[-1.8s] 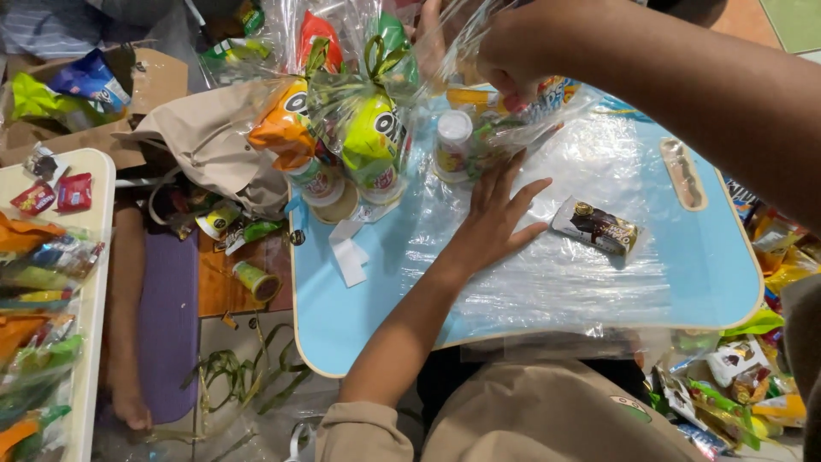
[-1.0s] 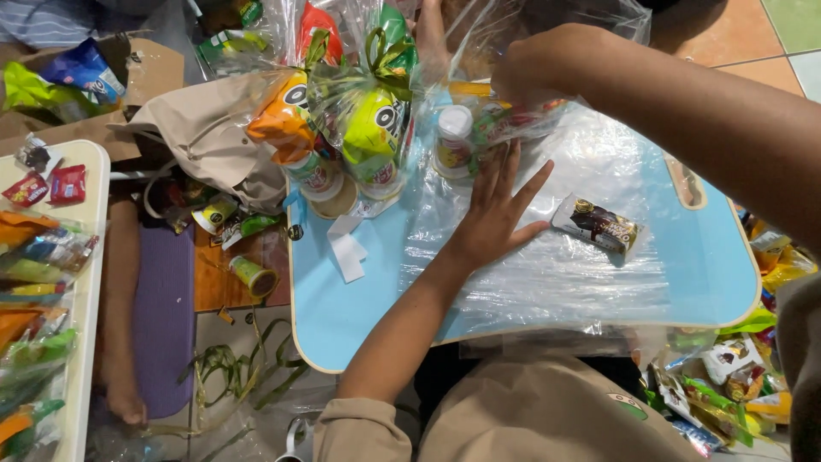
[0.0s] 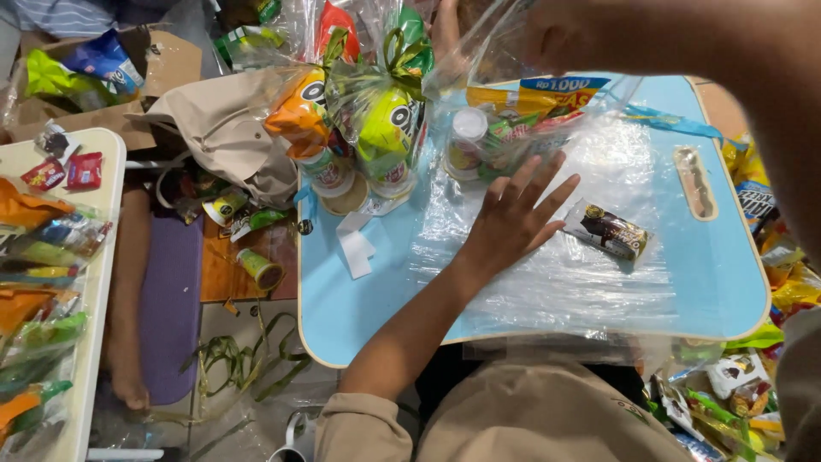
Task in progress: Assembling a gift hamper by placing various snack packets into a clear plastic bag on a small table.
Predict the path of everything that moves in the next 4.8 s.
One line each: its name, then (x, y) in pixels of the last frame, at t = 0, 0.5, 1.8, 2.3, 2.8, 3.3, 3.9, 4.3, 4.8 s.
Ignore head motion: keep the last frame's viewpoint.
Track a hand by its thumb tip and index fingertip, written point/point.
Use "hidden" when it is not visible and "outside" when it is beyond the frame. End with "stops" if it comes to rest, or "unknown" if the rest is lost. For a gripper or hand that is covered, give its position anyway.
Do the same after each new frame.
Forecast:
dark brown and white snack packet: (607, 231) (596, 236) (582, 238) stops
left hand: (564, 215)/(577, 173) (610, 334)/(624, 326) (609, 456)/outside (598, 453)/outside (600, 452)/outside (590, 455)/(629, 461) (592, 449)/(624, 454) (591, 455)/outside (609, 455)/outside
right hand: (600, 56)/(586, 49) (635, 255)/(628, 244) (596, 255)/(598, 256) stops

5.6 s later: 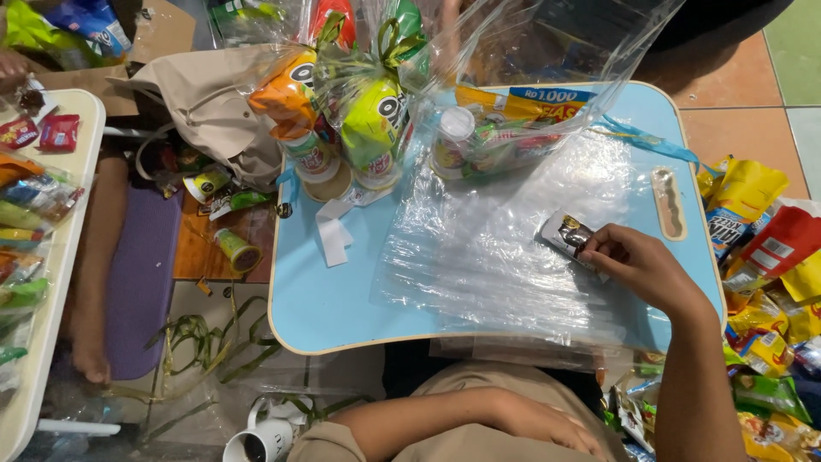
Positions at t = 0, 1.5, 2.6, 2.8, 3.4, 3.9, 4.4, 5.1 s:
dark brown and white snack packet: (571, 237) (571, 239) (571, 238) (571, 238) (578, 240) (584, 210) (547, 200) (554, 211)
left hand: outside (575, 461)/outside outside (565, 461)/outside (587, 452)/(598, 460) (531, 309)/(548, 296) (532, 224)/(521, 193) (518, 232)/(516, 210)
right hand: (585, 259)/(586, 260) (587, 260)/(587, 260) (587, 259)/(587, 261) (586, 259)/(587, 261) (588, 267)/(593, 233) (589, 244)/(602, 191) (543, 233)/(564, 176) (552, 224)/(574, 191)

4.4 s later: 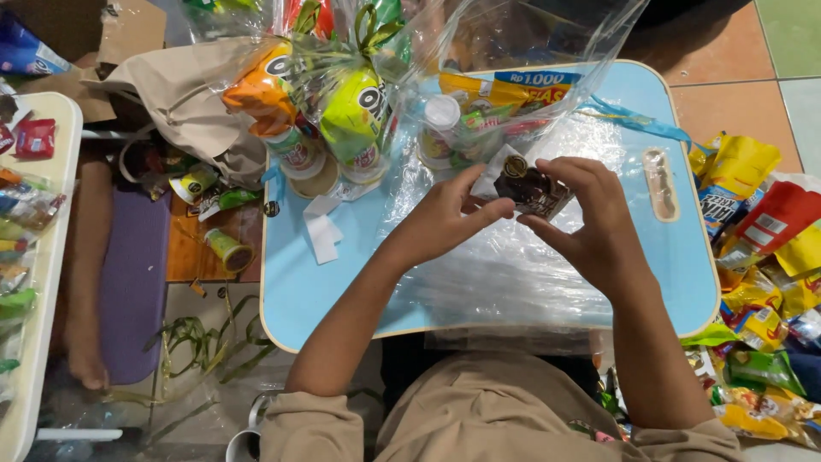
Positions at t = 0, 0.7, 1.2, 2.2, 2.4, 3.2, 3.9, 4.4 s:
dark brown and white snack packet: (527, 186) (536, 197) (522, 198) (524, 201) (525, 201) (525, 201) stops
left hand: (512, 211)/(502, 179) (501, 219)/(498, 197) (489, 195)/(486, 178) (487, 190)/(484, 185) (487, 190)/(484, 185) (487, 189)/(484, 186) (491, 194)/(486, 185) (483, 190)/(476, 187)
right hand: (526, 220)/(543, 160) (536, 210)/(556, 174) (556, 189)/(554, 187) (562, 187)/(560, 192) (563, 187)/(559, 192) (562, 188)/(559, 193) (563, 187)/(559, 193) (558, 193)/(561, 200)

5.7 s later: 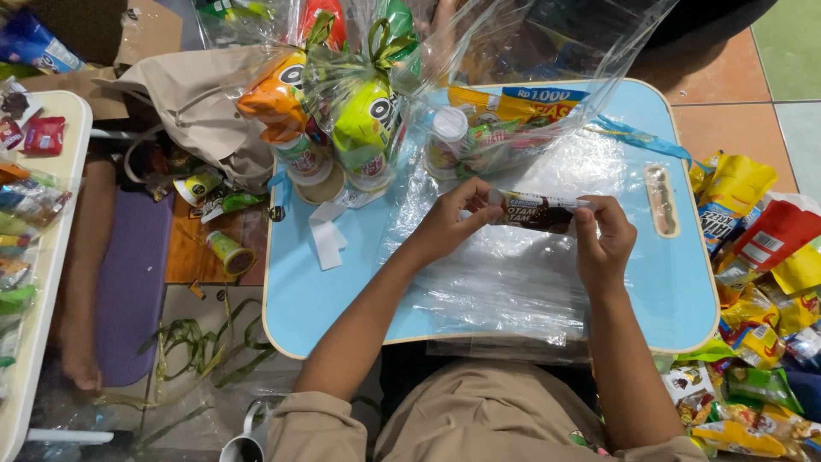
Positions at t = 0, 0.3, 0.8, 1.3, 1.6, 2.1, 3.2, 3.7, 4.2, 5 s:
left hand: (503, 213)/(495, 204) (504, 212)/(495, 205) (508, 224)/(497, 218) (500, 211)/(488, 205) (497, 204)/(487, 203) (502, 213)/(491, 204) (502, 216)/(482, 214) (506, 215)/(482, 216) (507, 221)/(490, 228) (506, 222)/(488, 231)
right hand: (582, 207)/(574, 211) (584, 204)/(576, 214) (587, 204)/(578, 214) (580, 206)/(564, 223) (581, 207)/(565, 226) (583, 207)/(564, 226) (571, 212)/(552, 228) (578, 212)/(554, 229) (575, 206)/(559, 229) (583, 208)/(561, 224)

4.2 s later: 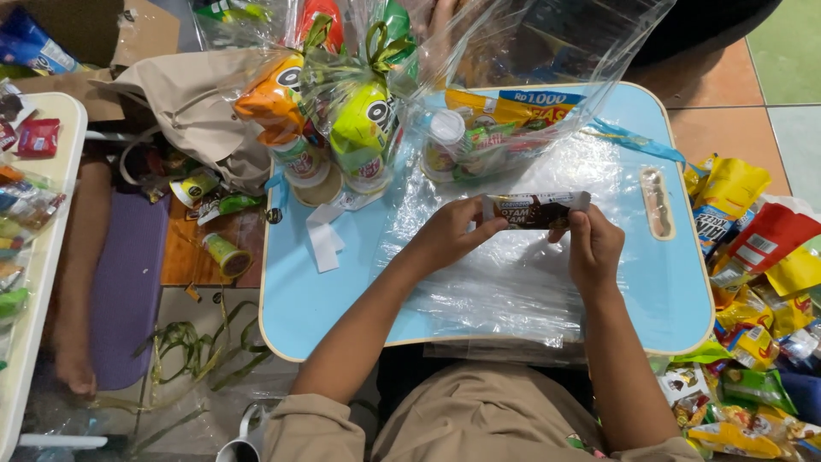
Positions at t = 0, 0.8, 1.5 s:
left hand: (504, 224)/(487, 231) (503, 225)/(485, 233) (503, 223)/(494, 203)
right hand: (571, 209)/(555, 231) (579, 211)/(557, 227) (576, 208)/(570, 213)

